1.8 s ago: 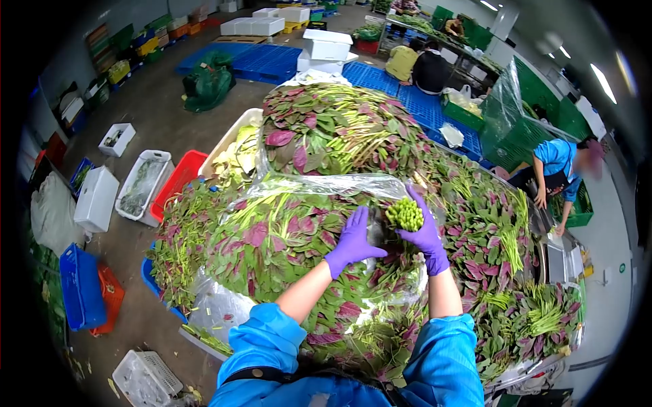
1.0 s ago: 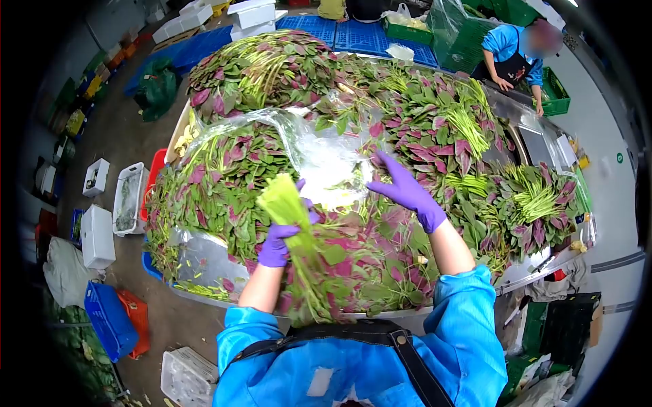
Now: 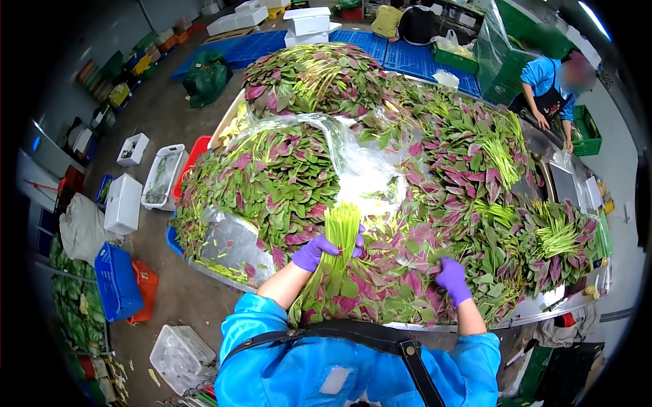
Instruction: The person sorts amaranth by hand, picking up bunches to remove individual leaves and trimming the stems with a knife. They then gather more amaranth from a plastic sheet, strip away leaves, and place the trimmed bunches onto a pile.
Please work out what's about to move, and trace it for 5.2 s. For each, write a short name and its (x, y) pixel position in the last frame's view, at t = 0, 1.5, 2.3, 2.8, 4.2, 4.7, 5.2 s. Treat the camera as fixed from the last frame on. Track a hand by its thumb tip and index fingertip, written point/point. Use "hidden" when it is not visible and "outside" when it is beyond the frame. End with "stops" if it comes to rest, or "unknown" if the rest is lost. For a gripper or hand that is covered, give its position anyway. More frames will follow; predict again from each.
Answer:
red-green amaranth bunch: (334, 267) (363, 272) (372, 264) (372, 267) (346, 261) (349, 286) (349, 290)
left hand: (335, 253)/(362, 229) (355, 221)/(380, 221) (353, 295)/(361, 296) (360, 285)/(367, 285) (325, 264)/(327, 268) (327, 310)/(331, 312) (327, 310)/(331, 312)
right hand: (435, 276)/(437, 262) (393, 292)/(378, 276) (383, 304)/(383, 284) (403, 295)/(388, 294) (333, 305)/(334, 302) (405, 308)/(411, 277) (387, 282)/(391, 267)

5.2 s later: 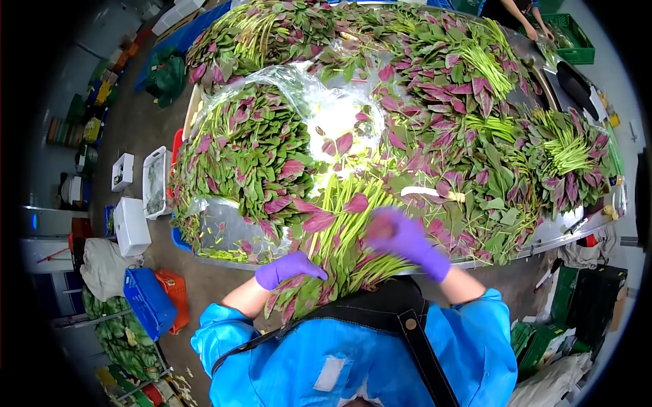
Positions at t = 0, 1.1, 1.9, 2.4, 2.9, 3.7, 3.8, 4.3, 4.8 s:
red-green amaranth bunch: (338, 247) (359, 255) (358, 253) (350, 246) (352, 248) (357, 245) (357, 245) (352, 244) (344, 246)
left hand: (319, 275)/(325, 275) (329, 287)/(342, 269) (318, 286)/(331, 268) (319, 287)/(332, 247) (330, 287)/(341, 244) (317, 284)/(332, 259) (317, 284)/(334, 256) (313, 289)/(331, 259) (322, 284)/(342, 255)
right hand: (374, 232)/(375, 215) (395, 199)/(403, 162) (431, 195)/(431, 166) (372, 243)/(369, 200) (365, 248)/(358, 209) (397, 214)/(400, 176) (414, 197)/(417, 165) (411, 216)/(416, 193) (376, 280)/(383, 225)

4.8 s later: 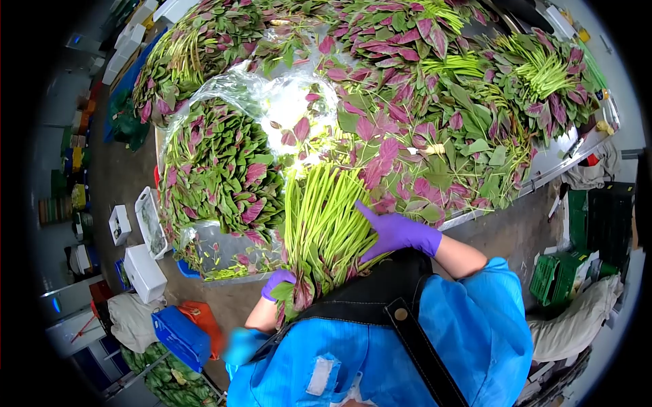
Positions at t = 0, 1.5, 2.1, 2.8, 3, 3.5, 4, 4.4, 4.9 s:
red-green amaranth bunch: (324, 236) (321, 239) (336, 234) (340, 252) (345, 266) (344, 256) (339, 268) (330, 271) (357, 198)
left hand: (312, 281)/(326, 245) (305, 288)/(321, 251) (303, 288)/(320, 247) (307, 300)/(336, 266) (315, 302)/(344, 273) (310, 294)/(334, 274) (316, 288)/(345, 263) (325, 267)/(342, 234) (342, 278)/(349, 262)
right hand: (366, 262)/(359, 202) (382, 263)/(378, 246) (412, 170)/(401, 152) (456, 150)/(430, 141) (381, 209)/(347, 194) (458, 165)/(437, 157) (409, 260)/(367, 251) (413, 275)/(376, 258) (393, 264)/(378, 234)

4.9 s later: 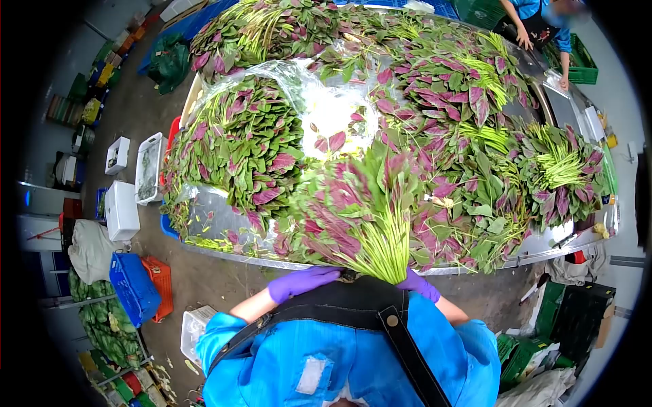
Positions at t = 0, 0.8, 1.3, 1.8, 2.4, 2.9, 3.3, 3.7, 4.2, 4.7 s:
red-green amaranth bunch: (367, 219) (352, 192) (351, 192) (349, 195) (348, 196) (349, 199) (351, 197) (344, 198) (348, 195) (343, 200)
left hand: (332, 283)/(341, 272) (348, 228)/(377, 219) (346, 229)/(373, 219) (343, 230)/(364, 225) (338, 227)/(367, 219) (337, 230)/(363, 223) (337, 229)/(364, 221) (349, 236)/(365, 228) (348, 235)/(370, 224) (349, 237)/(367, 229)
right hand: (378, 288)/(373, 258) (372, 265)/(367, 259) (388, 226)/(398, 201) (367, 236)/(370, 226) (375, 214)/(374, 210) (360, 202)/(363, 193) (416, 228)/(413, 212) (331, 195)/(334, 185) (398, 245)/(398, 240) (332, 197)/(336, 188)

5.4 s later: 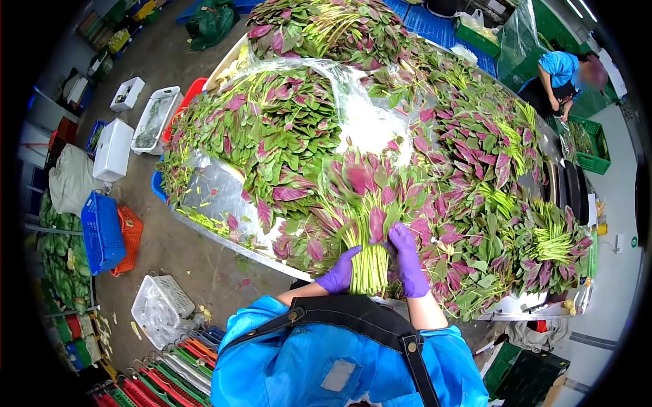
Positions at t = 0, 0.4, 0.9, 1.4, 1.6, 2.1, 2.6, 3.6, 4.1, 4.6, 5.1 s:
red-green amaranth bunch: (367, 220) (372, 220) (379, 218) (374, 219) (374, 220) (361, 215) (387, 216) (385, 183) (402, 198) (459, 230) (512, 247)
small red-green amaranth bunch: hidden hidden hidden hidden hidden (410, 186) (415, 195) (504, 128) (513, 139) stops
left hand: (361, 250)/(380, 252) (360, 248)/(380, 250) (377, 248)/(382, 249) (365, 251)/(371, 249) (370, 254)/(374, 252) (387, 242)/(390, 232) (410, 239)/(407, 227) (407, 206)/(404, 203) (426, 227)/(422, 215) (441, 289)/(447, 277) (433, 283)/(436, 275)
right hand: (389, 232)/(386, 228) (434, 259)/(447, 246) (381, 258)/(376, 238) (385, 264)/(378, 242) (374, 267)/(372, 244) (412, 254)/(404, 225) (419, 251)/(411, 223) (512, 163)/(515, 152) (413, 254)/(415, 218) (464, 287)/(469, 265) (497, 299)/(508, 282)

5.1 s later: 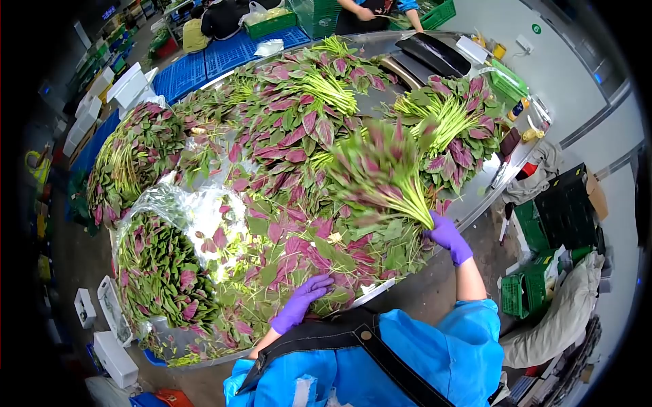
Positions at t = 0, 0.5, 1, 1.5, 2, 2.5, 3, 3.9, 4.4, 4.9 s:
red-green amaranth bunch: (389, 178) (373, 187) (311, 263) (314, 263) (296, 272) (300, 260) (305, 263) (276, 276) (290, 273) (284, 282)
bunch of green leafy stems: (395, 244) (395, 244) (395, 244) (395, 244) (395, 244) (395, 244) (395, 225) (393, 224) (394, 226) (388, 239)
left hand: (324, 291)/(328, 277) (352, 280)/(355, 253) (327, 259)/(329, 255) (329, 258)/(330, 253) (312, 270)/(316, 263) (304, 254)/(303, 248) (309, 252)/(307, 247) (278, 271)/(274, 260) (289, 267)/(285, 260) (281, 276)/(277, 268)
right hand: (423, 232)/(420, 208) (395, 246)/(398, 222) (429, 225)/(423, 191) (419, 216)/(404, 204) (421, 216)/(402, 197) (418, 213)/(400, 203) (417, 211)/(399, 203) (419, 229)/(415, 210) (418, 238)/(409, 217) (427, 244)/(400, 226)

